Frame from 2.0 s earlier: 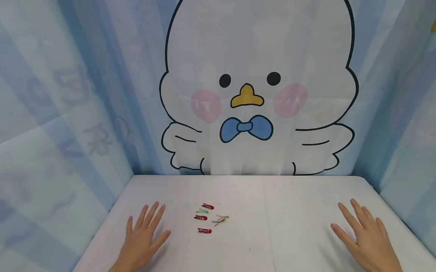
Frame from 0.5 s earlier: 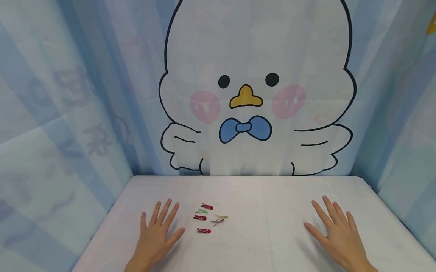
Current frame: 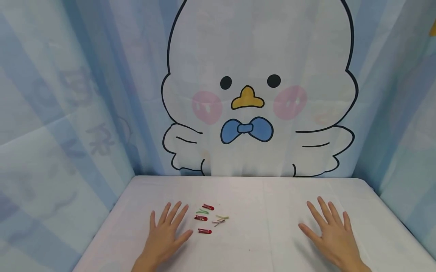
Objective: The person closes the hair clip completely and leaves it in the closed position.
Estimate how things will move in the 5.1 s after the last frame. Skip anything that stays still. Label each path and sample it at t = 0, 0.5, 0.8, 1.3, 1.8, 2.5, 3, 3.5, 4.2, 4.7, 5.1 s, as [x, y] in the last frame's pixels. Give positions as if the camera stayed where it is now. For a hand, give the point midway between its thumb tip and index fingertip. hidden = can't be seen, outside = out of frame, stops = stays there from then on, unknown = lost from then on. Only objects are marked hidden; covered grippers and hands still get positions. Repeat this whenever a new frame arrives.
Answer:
red snap hair clip: [205, 231] [205, 231] [205, 231] [205, 231] [205, 231] [205, 233] [205, 232] [210, 230] [228, 224] [237, 223] [237, 222]
left hand: [192, 217] [199, 220] [202, 223] [203, 227] [203, 231] [203, 232] [203, 231] [208, 228] [225, 221] [233, 220] [234, 219]
right hand: [304, 213] [292, 212] [284, 210] [275, 209] [271, 208] [266, 208] [263, 211] [259, 212] [253, 217] [246, 220] [243, 221]

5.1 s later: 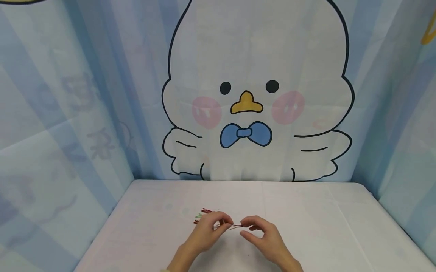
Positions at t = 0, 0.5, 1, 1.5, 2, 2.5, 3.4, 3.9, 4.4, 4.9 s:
red snap hair clip: [236, 226] [239, 227] [237, 226] [236, 225] [237, 222] [238, 221] [239, 221] [239, 221] [241, 219] [245, 217]
left hand: [234, 222] [235, 224] [234, 225] [234, 222] [233, 220] [234, 220] [235, 219] [235, 218] [231, 215] [225, 216]
right hand: [242, 225] [243, 225] [243, 224] [242, 222] [242, 221] [242, 219] [241, 221] [242, 221] [245, 219] [249, 217]

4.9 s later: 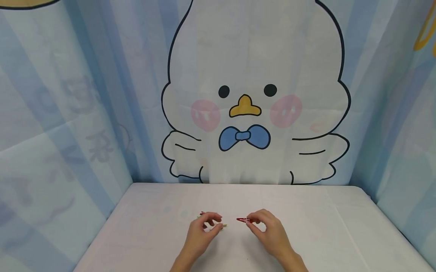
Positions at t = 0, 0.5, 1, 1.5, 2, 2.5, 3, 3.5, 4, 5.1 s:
red snap hair clip: [243, 220] [249, 217] [254, 215] [258, 212] [262, 211] [265, 208] [268, 205] [269, 205] [270, 209] [271, 213]
left hand: [223, 219] [217, 219] [214, 220] [211, 221] [211, 223] [211, 223] [212, 224] [213, 227] stops
right hand: [248, 220] [254, 217] [258, 215] [262, 213] [265, 211] [269, 208] [272, 205] [273, 206] [273, 209] [274, 212]

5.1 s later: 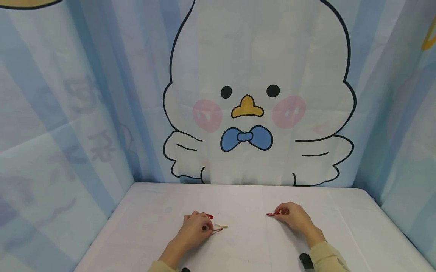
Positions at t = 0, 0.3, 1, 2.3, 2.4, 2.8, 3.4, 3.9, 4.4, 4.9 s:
red snap hair clip: [217, 230] [218, 229] [220, 226] [226, 222] [226, 222] [229, 224] [233, 222] [236, 221] [240, 223] [241, 224]
left hand: [214, 231] [214, 229] [216, 227] [222, 221] [223, 220] [225, 219] [229, 217] [233, 216] [235, 218] [236, 220]
right hand: [276, 214] [276, 215] [277, 216] [277, 206] [277, 205] [273, 205] [266, 206] [257, 212] [248, 220] [244, 224]

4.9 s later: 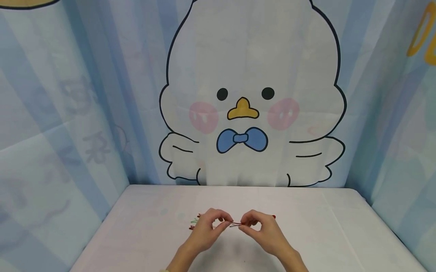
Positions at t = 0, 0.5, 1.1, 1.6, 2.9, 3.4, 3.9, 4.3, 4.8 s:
red snap hair clip: [237, 224] [237, 224] [234, 222] [234, 222] [234, 218] [237, 217] [244, 215] [247, 212] [253, 211]
left hand: [232, 219] [234, 223] [232, 220] [231, 220] [230, 217] [225, 217] [212, 216] [205, 217] [200, 216]
right hand: [241, 223] [241, 222] [239, 221] [238, 220] [239, 219] [242, 218] [248, 216] [252, 213] [258, 212]

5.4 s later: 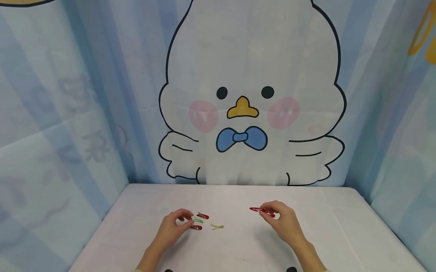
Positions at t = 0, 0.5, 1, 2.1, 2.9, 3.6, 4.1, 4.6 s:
red snap hair clip: [257, 209] [260, 210] [263, 210] [266, 214] [269, 221] stops
red snap hair clip: [196, 227] [196, 227] [196, 227] [196, 227] [196, 229] [196, 225] [201, 222] [209, 218]
left hand: [196, 217] [195, 220] [193, 222] [194, 225] [193, 226] [193, 224] [198, 220] [205, 216]
right hand: [261, 210] [264, 211] [266, 211] [271, 214] [272, 219] [272, 220] [273, 219] [275, 214]

